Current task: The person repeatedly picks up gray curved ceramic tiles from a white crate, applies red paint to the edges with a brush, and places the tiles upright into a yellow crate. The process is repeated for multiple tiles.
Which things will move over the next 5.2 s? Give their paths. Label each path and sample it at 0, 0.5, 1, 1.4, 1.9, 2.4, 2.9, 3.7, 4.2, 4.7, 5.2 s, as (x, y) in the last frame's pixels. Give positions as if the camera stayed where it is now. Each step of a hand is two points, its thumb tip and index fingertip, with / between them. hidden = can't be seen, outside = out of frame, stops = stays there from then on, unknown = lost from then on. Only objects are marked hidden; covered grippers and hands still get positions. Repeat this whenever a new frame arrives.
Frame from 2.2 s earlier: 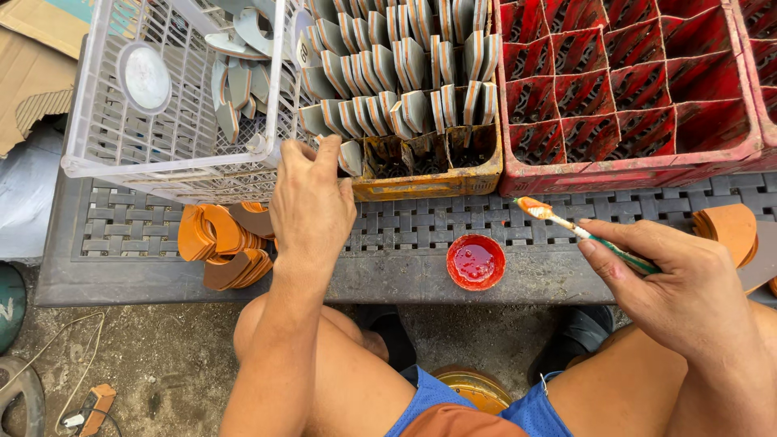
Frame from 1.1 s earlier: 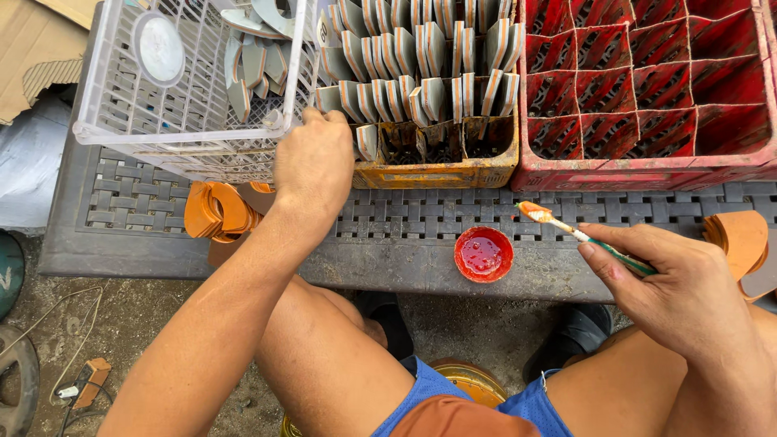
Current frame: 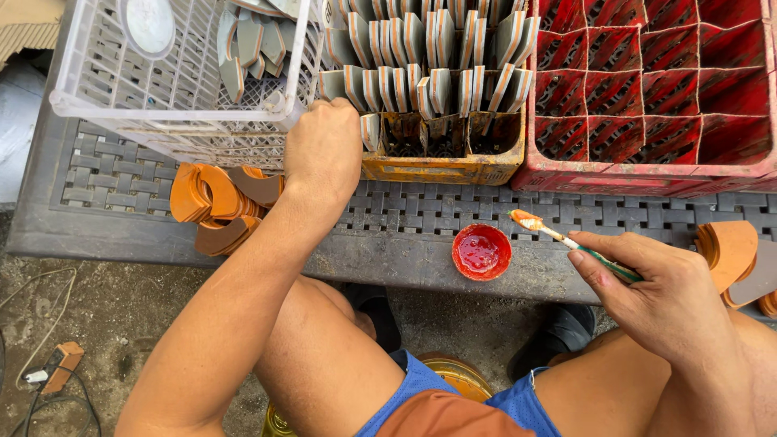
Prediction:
green and white toothbrush: (573, 245) (571, 242) (600, 235) (628, 264) (598, 242) (511, 263) (502, 277) (504, 288) (493, 326) (529, 245) (497, 232)
gray curved tile: (231, 73) (231, 73) (231, 73) (238, 75) (236, 46) (312, 168) (371, 219) (378, 223) (372, 219) (433, 242) (434, 236)
left hand: (334, 131)/(330, 119) (340, 163)/(321, 92) (200, 47)/(195, 32) (251, 61)/(231, 80) (237, 29)/(234, 39) (280, 204)/(284, 186) (360, 243)/(365, 236) (374, 251)/(372, 238) (376, 253)/(366, 232) (433, 288)/(426, 259) (436, 285)/(426, 260)
right hand: (578, 260)/(582, 237) (577, 259)/(580, 234) (604, 248)/(606, 227) (616, 257)/(618, 242) (596, 251)/(603, 237) (529, 281)/(526, 264) (527, 301)/(523, 291) (515, 314)/(521, 288) (520, 335)/(504, 327) (532, 272)/(533, 244) (504, 260)/(504, 237)

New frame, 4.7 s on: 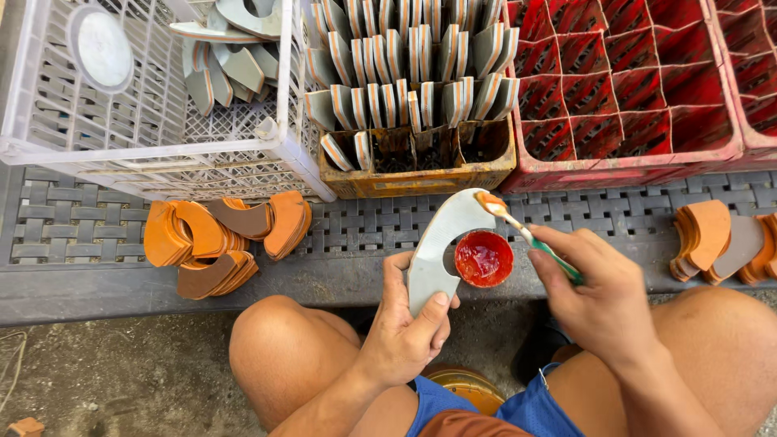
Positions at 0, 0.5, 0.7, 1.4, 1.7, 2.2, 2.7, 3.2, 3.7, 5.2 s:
green and white toothbrush: (529, 237) (496, 228) (471, 262) (477, 244) (486, 243) (493, 237) (474, 274) (501, 240) (483, 234) (535, 251)
gray curved tile: (433, 246) (434, 241) (434, 238) (425, 234) (424, 238) (427, 244) (437, 247) (430, 245) (428, 245) (462, 278)
left hand: (443, 293)/(429, 265) (445, 290)/(430, 265) (444, 291)/(428, 263) (444, 290)/(423, 258) (443, 296)/(422, 263) (444, 301)/(424, 266) (447, 302)/(430, 267) (444, 298)/(427, 266) (446, 303)/(431, 271) (411, 299)/(435, 269)
right hand: (535, 263)/(533, 235) (507, 255)/(503, 232) (492, 279)/(484, 254) (494, 260)/(502, 236) (496, 259)/(503, 233) (499, 265)/(505, 240) (509, 291)/(489, 264) (510, 274)/(502, 248) (496, 260)/(494, 233) (559, 265)/(553, 246)

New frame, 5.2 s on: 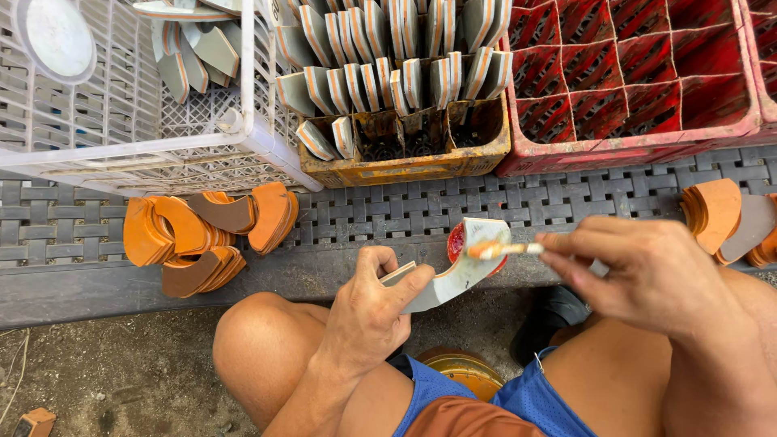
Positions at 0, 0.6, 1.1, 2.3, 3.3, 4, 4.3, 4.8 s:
green and white toothbrush: (532, 249) (540, 243) (563, 229) (488, 275) (482, 282) (511, 238) (529, 231) (606, 182)
gray curved tile: (455, 277) (460, 283) (453, 275) (445, 264) (443, 260) (443, 268) (448, 274) (448, 281)
left hand: (403, 298)/(426, 269) (400, 303)/(430, 275) (398, 297)/(418, 267) (394, 291)/(408, 255) (391, 291)/(403, 246) (394, 293)/(409, 259) (393, 299)/(411, 265) (388, 300)/(403, 266)
right hand: (557, 264)/(551, 243) (562, 258)/(557, 236) (574, 242)/(577, 221) (507, 293)/(499, 270) (502, 297)/(498, 276) (521, 256)/(520, 234) (547, 247)/(545, 227) (609, 199)/(621, 181)

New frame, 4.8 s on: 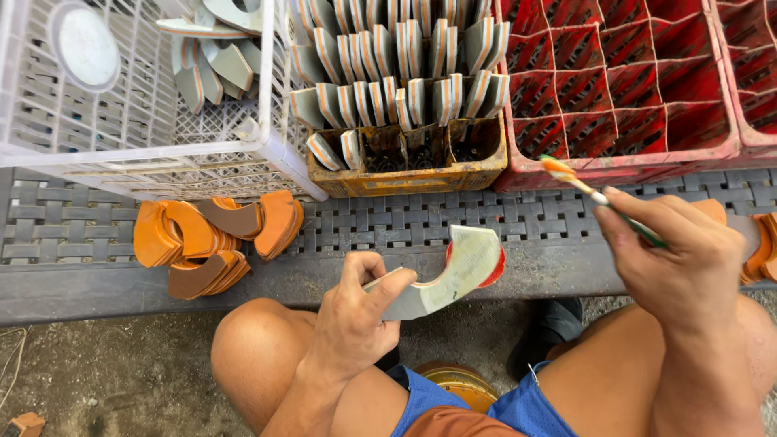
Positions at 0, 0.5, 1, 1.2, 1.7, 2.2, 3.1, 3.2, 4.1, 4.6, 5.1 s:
green and white toothbrush: (599, 198) (601, 210) (589, 222) (594, 225) (582, 228) (565, 227) (551, 243) (552, 241) (538, 239) stops
gray curved tile: (447, 286) (307, 187) (334, 147) (335, 149) hidden hidden hidden (343, 133) (357, 129) (360, 120) (363, 139)
left hand: (388, 304)/(404, 270) (311, 247)/(289, 230) (340, 175)/(297, 148) (340, 187)/(316, 135) (324, 142)/(323, 129) (358, 161)/(340, 121) (357, 167)/(338, 111) (326, 167)/(303, 102) (339, 157)/(323, 121) (334, 151)/(314, 111) (333, 163)/(323, 118)
right hand: (601, 214)/(612, 197) (602, 226)/(611, 206) (595, 232)/(601, 210) (598, 235)/(606, 212) (587, 238)/(594, 216) (571, 242)/(576, 222) (559, 256)/(559, 234) (559, 258)/(558, 235) (548, 253)/(547, 232) stops

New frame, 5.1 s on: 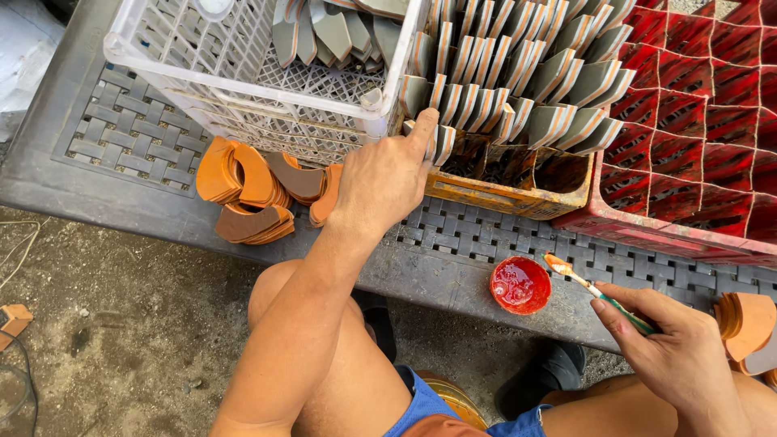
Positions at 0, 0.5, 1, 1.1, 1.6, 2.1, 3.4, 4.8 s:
green and white toothbrush: (595, 291) (596, 295) (598, 294) (592, 295) (594, 295) (593, 296) (603, 298) (549, 307)
gray curved tile: (432, 142) (432, 139) (441, 129) (440, 137) (429, 163) (431, 164) (418, 163) (418, 163)
gray curved tile: (284, 41) (284, 41) (284, 41) (284, 41) (284, 41) (284, 41) (311, 36) (432, 253)
left hand: (419, 160)/(427, 113) (427, 154)/(424, 111) (438, 152)/(433, 107) (437, 156)/(437, 113) (417, 174)/(423, 138) (430, 187)/(433, 135) (337, 26)/(315, 37) (448, 304)/(432, 280)
right hand: (602, 309)/(605, 290) (602, 312)/(604, 290) (602, 312)/(603, 290) (600, 312)/(603, 290) (600, 311)/(601, 291) (599, 314)/(601, 291) (601, 300)/(605, 294) (566, 338)/(560, 329)

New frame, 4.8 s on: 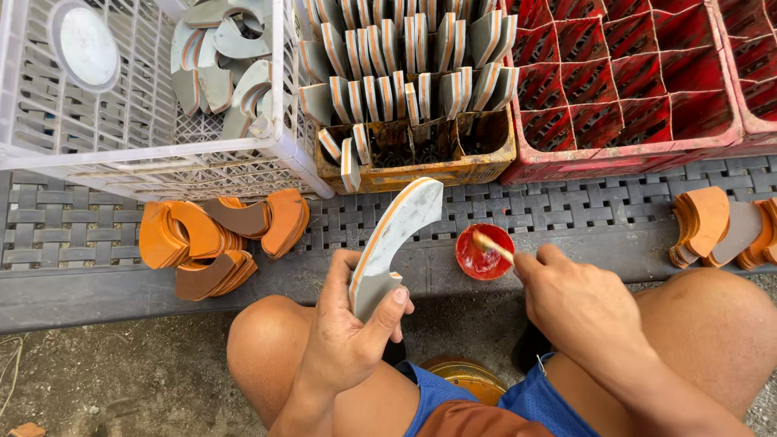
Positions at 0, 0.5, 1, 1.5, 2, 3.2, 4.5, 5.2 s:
green and white toothbrush: (512, 259) (549, 260) (501, 312) (564, 249) (525, 231) (524, 215) (519, 276) (496, 250)
gray curved tile: (380, 246) (375, 240) (375, 239) (443, 258) (439, 256) (432, 258) (446, 263) (432, 255)
left hand: (401, 290)/(384, 273) (395, 284)/(377, 267) (394, 283)/(378, 268) (441, 293)/(446, 281) (447, 298)/(448, 284) (455, 307)/(446, 289) (450, 303)/(453, 286) (447, 304)/(444, 281)
right hand: (534, 282)/(529, 276) (563, 286)/(563, 264) (516, 326)/(507, 313) (580, 274)/(575, 250) (536, 261)/(533, 237) (525, 249)/(534, 228) (531, 291)/(524, 270) (507, 273)/(509, 254)

